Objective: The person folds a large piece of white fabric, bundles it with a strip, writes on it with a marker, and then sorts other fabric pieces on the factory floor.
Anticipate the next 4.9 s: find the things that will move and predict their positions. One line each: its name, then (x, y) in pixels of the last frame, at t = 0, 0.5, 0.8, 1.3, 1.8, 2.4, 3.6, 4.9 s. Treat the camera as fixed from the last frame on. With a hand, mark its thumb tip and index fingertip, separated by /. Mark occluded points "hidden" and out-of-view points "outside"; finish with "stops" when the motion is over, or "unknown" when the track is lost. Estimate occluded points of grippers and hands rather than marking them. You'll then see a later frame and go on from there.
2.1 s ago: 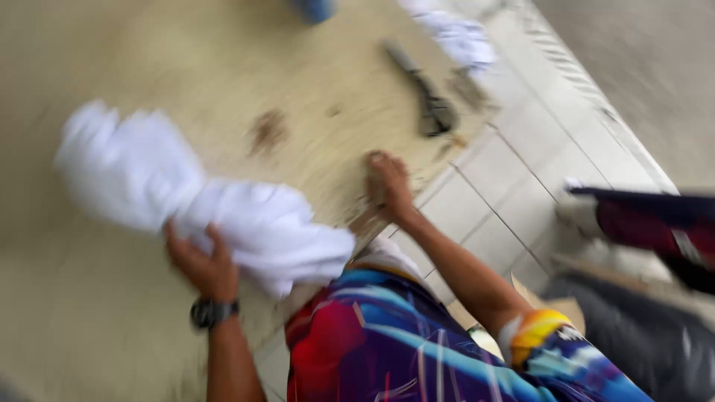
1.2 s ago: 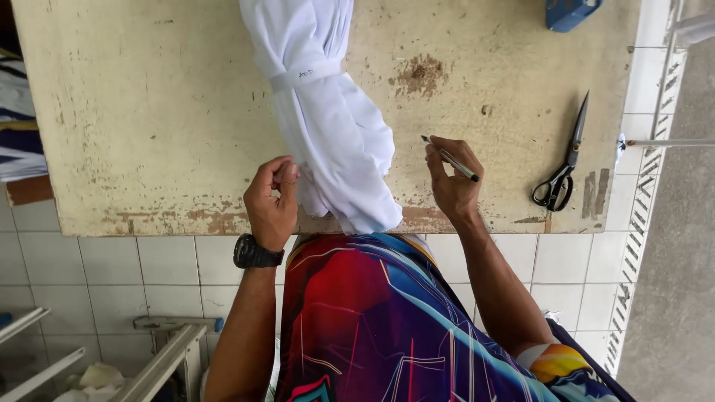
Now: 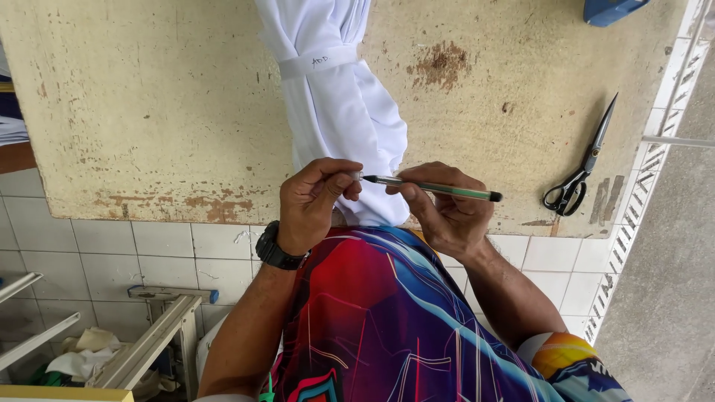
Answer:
tied white fabric bundle: (333, 95) (333, 95) (333, 95) (366, 34) outside outside stops
ballpoint pen: (433, 188) (445, 200) (454, 135) (454, 213) (467, 195) (280, 232) outside hidden
left hand: (344, 176)/(357, 167) (385, 198)/(398, 194) (318, 124)/(290, 101) (396, 88)/(318, 45) (438, 92)/(429, 103) (287, 295)/(285, 287) outside outside
right hand: (401, 188)/(401, 174) (410, 196)/(407, 197) (446, 143)/(445, 130) (447, 218)/(448, 229) (462, 204)/(460, 198) (295, 240)/(278, 230) (199, 396)/(211, 397) (252, 292)/(257, 292)

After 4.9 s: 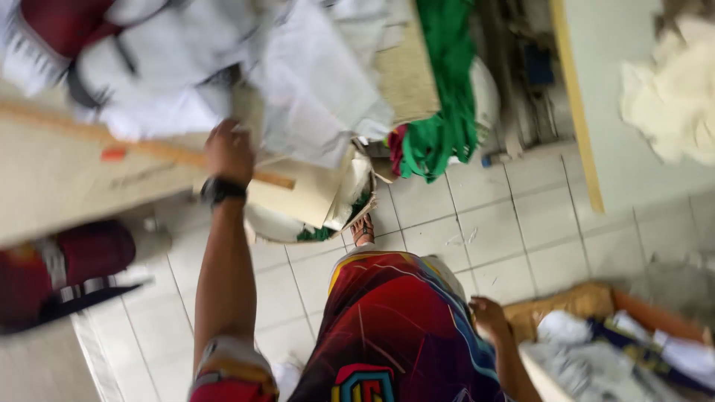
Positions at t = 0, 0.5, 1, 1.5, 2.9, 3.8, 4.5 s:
ballpoint pen: hidden hidden (583, 375) outside hidden hidden hidden
left hand: (240, 137)/(242, 122) (387, 179)/(392, 175) (546, 336)/(557, 322) (485, 352)/(490, 347) (455, 385)/(460, 379) (467, 337)/(463, 333) outside/(476, 400)
right hand: (476, 310)/(467, 297) (469, 265)/(465, 257) (584, 361)/(576, 352) outside outside outside outside

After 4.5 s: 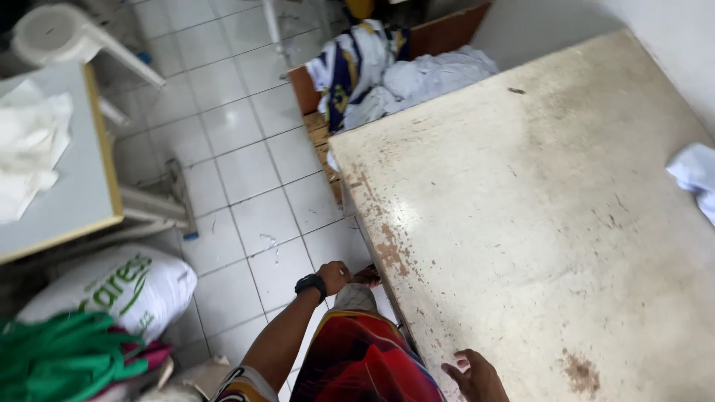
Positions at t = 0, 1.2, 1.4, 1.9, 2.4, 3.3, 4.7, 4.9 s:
left hand: (352, 273)/(350, 276) outside outside outside outside (1, 337)/(13, 330) outside outside
right hand: (442, 366)/(455, 359) (232, 390)/(235, 380) outside outside outside outside/(33, 273) outside outside

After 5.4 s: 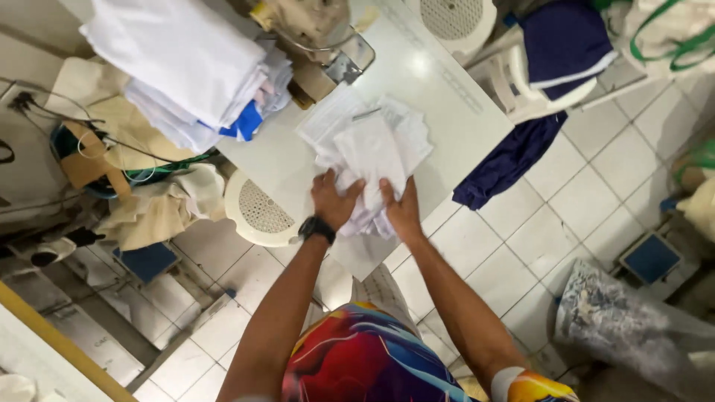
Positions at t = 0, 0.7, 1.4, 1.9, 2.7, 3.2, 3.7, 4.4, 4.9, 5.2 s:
loose pile of small white fabric pieces: (366, 156) (361, 130) stops
left hand: (363, 183)/(332, 169) outside outside outside outside outside outside outside outside outside
right hand: (385, 173)/(395, 160) outside/(211, 398) outside outside outside outside outside outside outside outside

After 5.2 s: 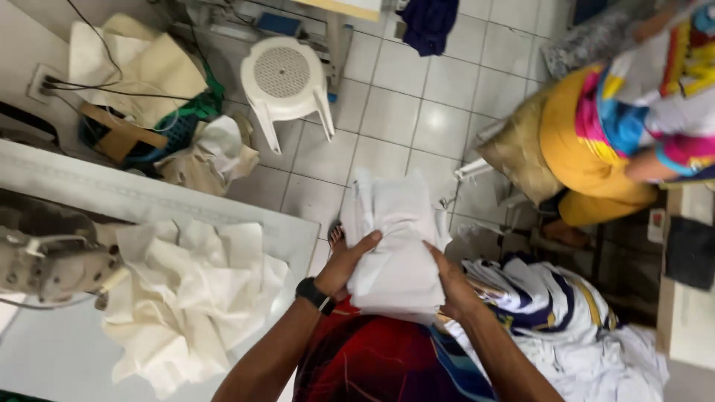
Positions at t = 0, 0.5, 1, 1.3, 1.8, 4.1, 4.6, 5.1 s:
neat stack of folded white fabric panels: (394, 246) (406, 60) outside outside outside hidden hidden hidden
left hand: (394, 225)/(374, 229) (410, 14)/(386, 64) outside outside outside unknown
right hand: (417, 242)/(410, 247) (433, 47)/(413, 80) outside outside outside outside outside outside

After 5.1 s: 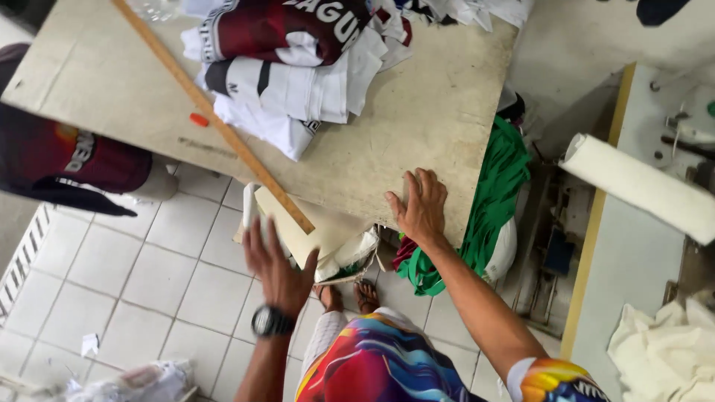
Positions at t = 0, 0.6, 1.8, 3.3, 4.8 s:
small white fabric strips with maroon line: hidden (390, 50) (409, 71) (405, 92) hidden
left hand: (316, 251)/(270, 218) (287, 94)/(307, 68) (417, 106)/(413, 89) (378, 84)/(368, 78) (424, 387)/(433, 375)
right hand: (387, 194)/(407, 174) (396, 190)/(409, 174) (389, 195)/(411, 176) (391, 191)/(412, 174) outside

